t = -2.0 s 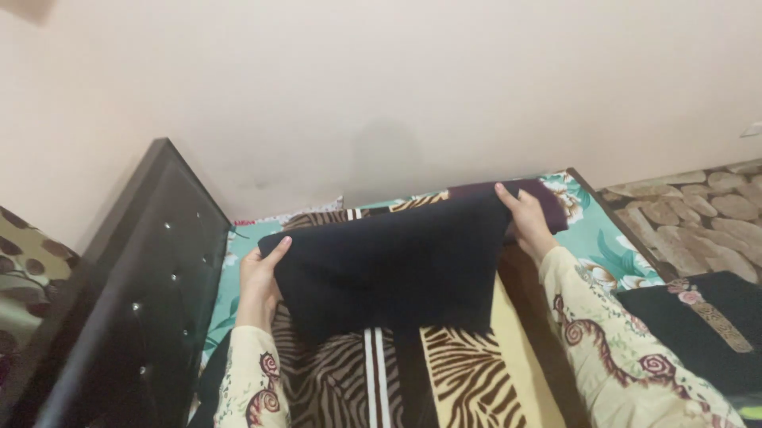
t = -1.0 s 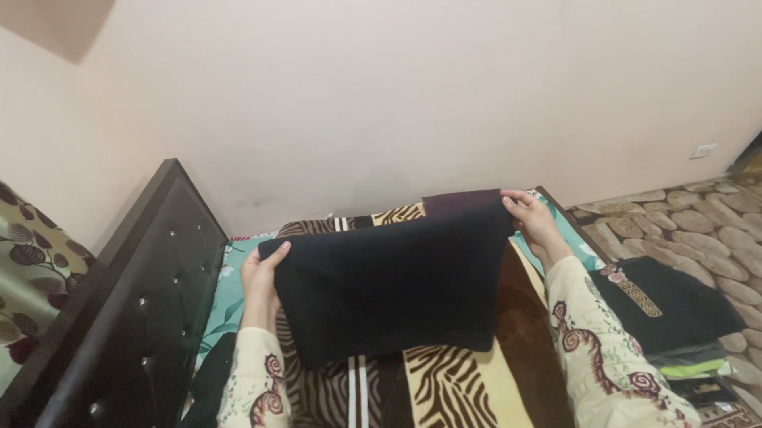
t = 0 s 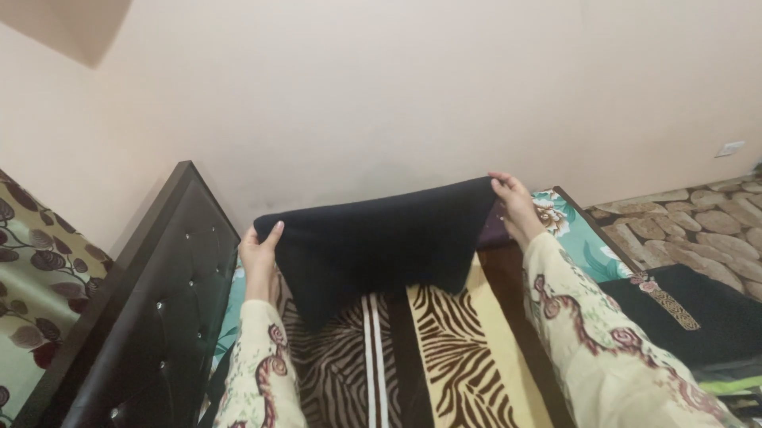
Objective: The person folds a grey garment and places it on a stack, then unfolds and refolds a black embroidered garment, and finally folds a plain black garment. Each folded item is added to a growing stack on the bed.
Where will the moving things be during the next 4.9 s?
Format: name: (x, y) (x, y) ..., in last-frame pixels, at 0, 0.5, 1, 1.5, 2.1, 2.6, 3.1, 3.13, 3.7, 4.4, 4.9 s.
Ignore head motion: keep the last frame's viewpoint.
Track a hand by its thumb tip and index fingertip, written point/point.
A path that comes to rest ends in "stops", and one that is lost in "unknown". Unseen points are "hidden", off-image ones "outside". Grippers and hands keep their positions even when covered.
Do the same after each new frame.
plain black garment: (375, 247) (398, 320) (404, 345) (401, 343) (395, 342) (393, 363) (386, 328) (385, 326) (380, 320) (380, 314) (389, 368)
left hand: (285, 224)/(275, 223) (324, 395)/(314, 395) (303, 414)/(310, 410) (341, 384)/(310, 392) (334, 398)/(326, 403) (303, 416)/(291, 407) (296, 329)/(303, 328) (297, 326)/(303, 326) (342, 353)/(331, 331) (285, 332)/(283, 345) (291, 359)/(290, 358)
right hand: (495, 183)/(493, 175) (510, 339)/(510, 327) (527, 352)/(526, 346) (491, 354)/(509, 351) (477, 335)/(487, 337) (512, 352)/(520, 345) (467, 272)/(465, 270) (465, 272)/(462, 270) (445, 317)/(443, 299) (472, 283)/(471, 283) (469, 307)/(471, 310)

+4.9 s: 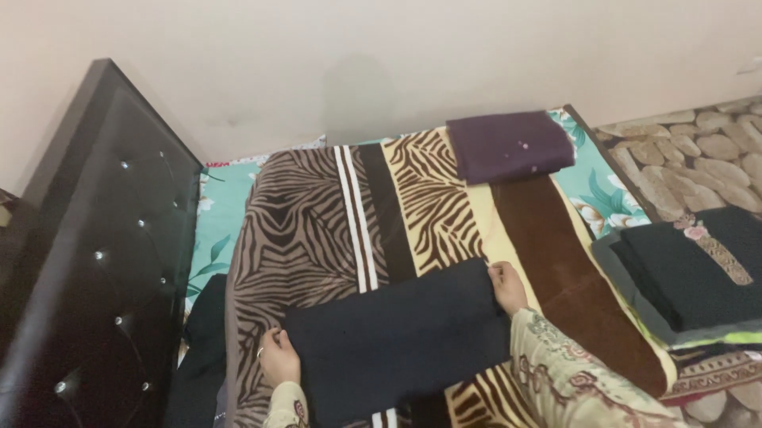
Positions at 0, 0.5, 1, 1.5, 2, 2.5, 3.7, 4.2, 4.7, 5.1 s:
plain black garment: (399, 339) (397, 339) (397, 340) (399, 338) (349, 347) (336, 353) (335, 351) (460, 225) (527, 131) (515, 142)
left hand: (281, 333)/(279, 330) (316, 345)/(291, 378) (369, 347)/(349, 318) (403, 333)/(382, 309) (317, 336)/(339, 317) (288, 340)/(280, 343) (310, 359)/(299, 355) (425, 224)/(404, 220) (513, 128)/(488, 129) (477, 167)/(462, 152)
right hand: (493, 268)/(493, 270) (488, 296)/(506, 296) (488, 301)/(505, 301) (491, 301)/(493, 306) (343, 344)/(348, 337) (289, 383)/(285, 369) (374, 335)/(396, 337) (508, 206)/(496, 217) (571, 120)/(568, 120) (562, 146)/(562, 129)

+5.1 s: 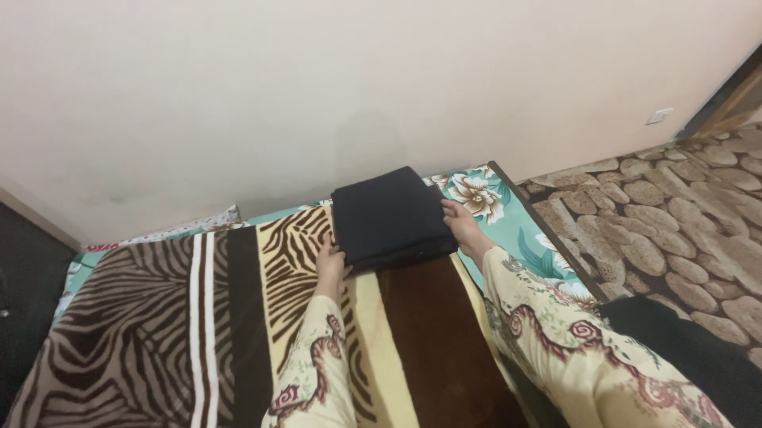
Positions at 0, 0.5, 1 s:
plain black garment: (392, 219) (368, 220) (368, 220)
left hand: (343, 253)/(327, 236) (227, 282)/(200, 250) outside
right hand: (447, 220)/(445, 200) (405, 214)/(400, 191) (159, 307)/(153, 289)

